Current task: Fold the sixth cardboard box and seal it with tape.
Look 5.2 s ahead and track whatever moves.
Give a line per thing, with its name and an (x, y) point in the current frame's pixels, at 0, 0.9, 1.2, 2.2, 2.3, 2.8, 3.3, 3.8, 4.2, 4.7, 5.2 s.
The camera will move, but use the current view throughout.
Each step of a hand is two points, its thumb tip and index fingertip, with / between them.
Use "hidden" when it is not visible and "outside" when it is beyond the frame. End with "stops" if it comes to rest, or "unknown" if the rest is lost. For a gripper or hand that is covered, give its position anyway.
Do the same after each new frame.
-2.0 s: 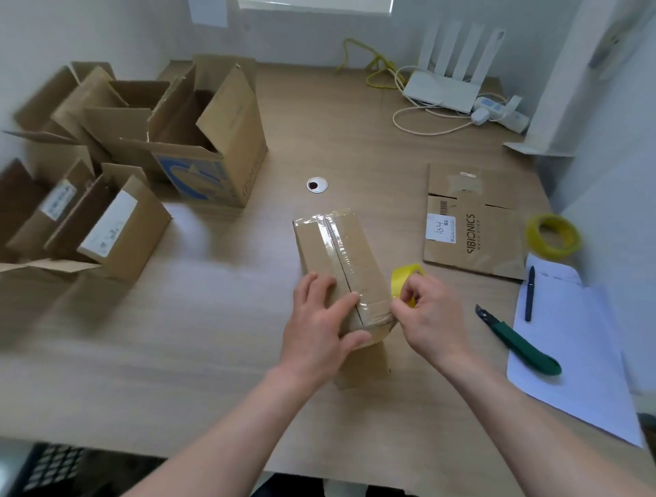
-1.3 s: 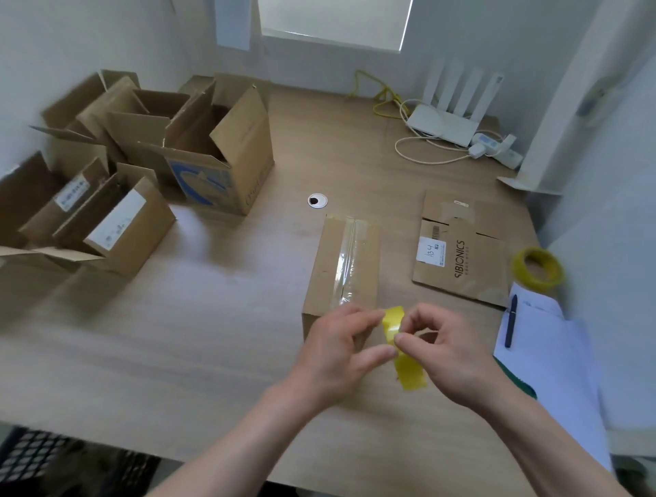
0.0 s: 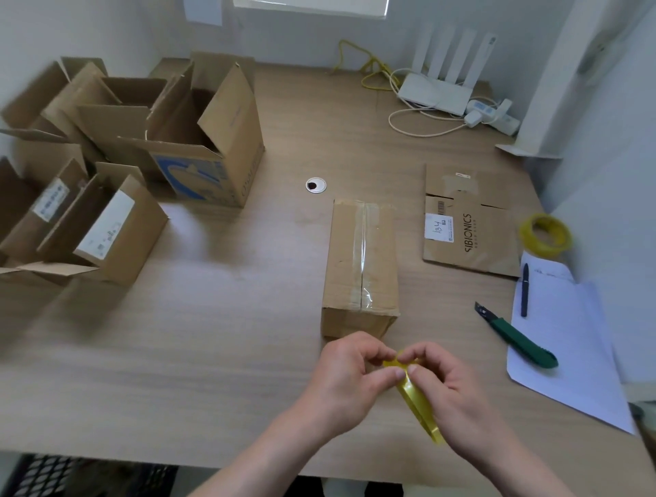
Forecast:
long narrow cardboard box: (360, 268) (360, 268) (360, 268) (360, 268) (360, 268) (360, 268) (362, 263) (374, 262) (380, 264) (373, 263) (373, 263)
yellow tape roll: (415, 398) (403, 374) (420, 380) (428, 304) (426, 303) (415, 303) (410, 306) (408, 311) (416, 311) (410, 328) (416, 340)
left hand: (403, 369)/(399, 359) (361, 334)/(364, 350) (339, 329)/(345, 340) (319, 302)/(326, 301) (318, 302)/(323, 301) (314, 291)/(298, 279) (364, 301)/(362, 286) (368, 303)/(366, 287) (349, 301)/(364, 280) (389, 339)/(385, 345) (408, 332)/(412, 323)
right hand: (404, 363)/(395, 369) (382, 389)/(387, 325) (424, 382)/(414, 321) (394, 306)/(391, 273) (391, 307)/(387, 278) (386, 310)/(382, 285) (383, 315)/(383, 297) (396, 323)/(383, 295) (405, 338)/(385, 282) (395, 343)/(387, 287) (413, 344)/(396, 286)

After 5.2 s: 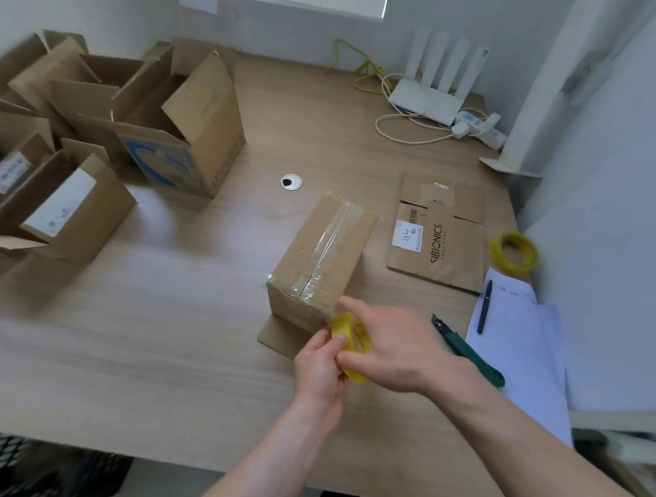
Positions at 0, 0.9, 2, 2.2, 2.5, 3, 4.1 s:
long narrow cardboard box: (320, 264) (320, 252) (297, 235) stops
yellow tape roll: (351, 346) (321, 344) (308, 324) (308, 324) (306, 323) (305, 324) (312, 337)
green utility knife: (469, 354) (459, 333) (332, 279) (331, 279) (326, 278) (328, 274) (458, 349)
left hand: (348, 337)/(352, 329) (313, 314)/(312, 311) (292, 284)/(295, 289) (291, 283)/(295, 288) (290, 284)/(294, 288) (292, 280)/(293, 287) (310, 318)/(321, 312)
right hand: (341, 350)/(336, 289) (467, 349)/(460, 334) (326, 285)/(315, 272) (324, 286)/(315, 272) (322, 284)/(314, 275) (324, 279)/(315, 269) (307, 322)/(305, 309)

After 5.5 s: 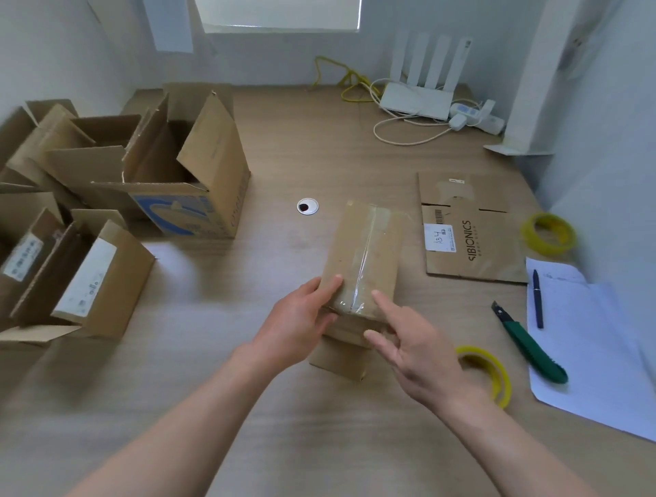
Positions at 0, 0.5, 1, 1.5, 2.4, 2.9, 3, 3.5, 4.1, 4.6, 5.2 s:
long narrow cardboard box: (362, 275) (360, 273) (368, 271) (390, 235) (354, 309) (360, 309) (362, 306) (362, 298) (314, 280) (185, 285) (165, 278)
left hand: (331, 311)/(339, 271) (335, 312)/(332, 276) (332, 274)/(343, 296) (286, 222)/(329, 253) (334, 339)/(347, 314) (346, 335)/(355, 349) (332, 335)/(341, 345) (353, 323)/(376, 329) (261, 284)/(276, 275) (85, 294)/(112, 284) (78, 250)/(61, 222)
right hand: (363, 335)/(369, 292) (376, 324)/(363, 296) (393, 283)/(398, 269) (457, 248)/(408, 262) (377, 295)/(394, 276) (391, 312)/(396, 297) (420, 303)/(417, 312) (385, 356)/(408, 269) (322, 298)/(340, 303) (181, 290)/(180, 309) (105, 274)/(129, 284)

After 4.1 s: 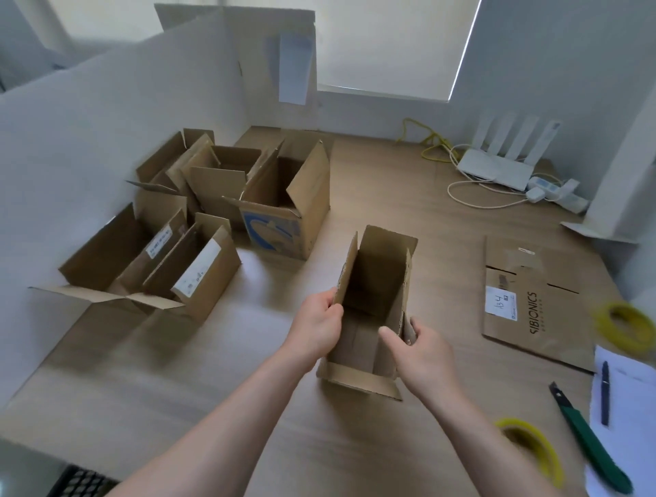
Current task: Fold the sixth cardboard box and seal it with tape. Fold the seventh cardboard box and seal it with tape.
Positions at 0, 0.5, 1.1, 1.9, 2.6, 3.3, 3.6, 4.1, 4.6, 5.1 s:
long narrow cardboard box: (371, 313) (264, 292) (246, 281) (222, 277) stops
small SIBIONICS cardboard box: (538, 301) (538, 301) (538, 301) (538, 301) (524, 300) (488, 284) (438, 302) (416, 322) (389, 359) (383, 363)
left hand: (335, 304)/(346, 299) (202, 279)/(222, 276) (205, 245)/(198, 222) (414, 282)/(407, 277) (495, 311)/(481, 298) (511, 312)/(471, 289) (425, 338)/(429, 340) (346, 304)/(339, 313) (344, 306)/(310, 277) (366, 329)/(366, 334)
right hand: (385, 329)/(398, 338) (270, 294)/(268, 308) (220, 267)/(231, 279) (461, 291)/(472, 295) (565, 318)/(574, 313) (493, 286)/(498, 306) (436, 299)/(440, 333) (447, 322)/(482, 301) (460, 343)/(460, 353) (405, 353)/(418, 359)

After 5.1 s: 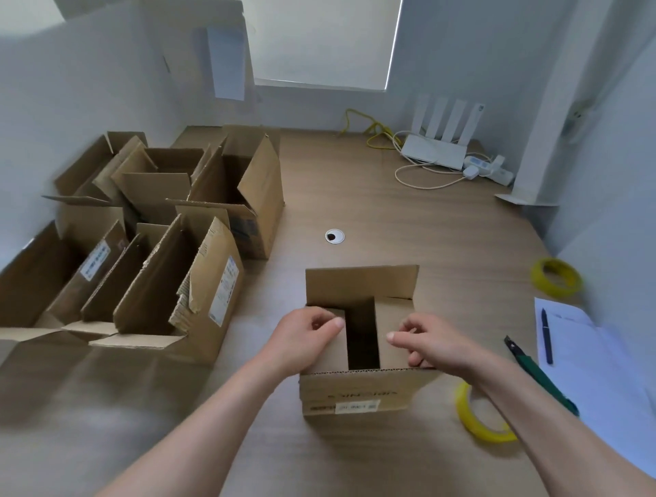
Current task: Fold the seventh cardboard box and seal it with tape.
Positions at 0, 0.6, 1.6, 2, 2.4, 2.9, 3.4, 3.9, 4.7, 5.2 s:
yellow tape roll: (488, 411) (488, 411) (488, 411) (488, 411) (488, 411) (488, 411) (488, 411) (484, 398) (436, 380) (435, 380)
small SIBIONICS cardboard box: (361, 348) (358, 352) (372, 362) (372, 369) (369, 371) (373, 384) (380, 396) (374, 392) (399, 399) (397, 399)
left hand: (341, 317)/(341, 323) (332, 298)/(324, 281) (335, 327)/(326, 302) (334, 343)/(325, 309) (332, 334)/(326, 307) (339, 345)/(335, 318) (384, 378)/(375, 347) (376, 391)/(381, 370) (404, 352)/(407, 336) (412, 356)/(420, 348)
right hand: (382, 334)/(394, 338) (391, 346)/(412, 296) (415, 340)/(427, 336) (413, 352)/(426, 344) (410, 346)/(419, 335) (414, 363)/(425, 349) (423, 374)/(431, 361) (510, 446)/(502, 427) (448, 375)/(450, 384) (437, 376)/(443, 384)

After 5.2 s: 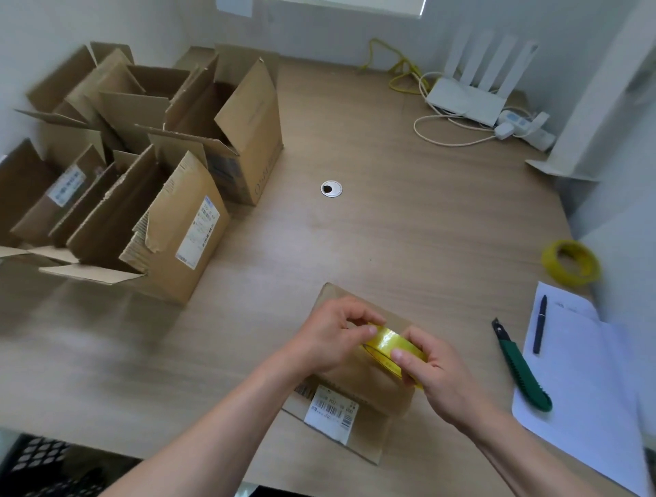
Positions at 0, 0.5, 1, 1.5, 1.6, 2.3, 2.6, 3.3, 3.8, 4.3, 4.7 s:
yellow tape roll: (395, 355) (394, 355) (385, 348) (383, 347) (383, 347) (374, 342) (373, 340) (368, 341) (358, 338) (355, 337) (352, 334)
left hand: (374, 327)/(384, 321) (373, 325)/(374, 327) (357, 326)/(363, 327) (360, 327)/(365, 323) (360, 328)/(366, 327) (341, 324)/(342, 326) (341, 322)/(338, 326) (301, 313)/(299, 320) (298, 313)/(297, 317) (297, 317)/(287, 313) (316, 302)/(323, 309)
right hand: (392, 353)/(400, 361) (388, 354)/(398, 359) (380, 348)/(391, 348) (377, 346)/(389, 350) (379, 346)/(388, 349) (370, 339)/(381, 341) (363, 343)/(380, 345) (365, 357)/(375, 336) (366, 357)/(372, 341) (364, 354)/(370, 333) (359, 354)/(364, 331)

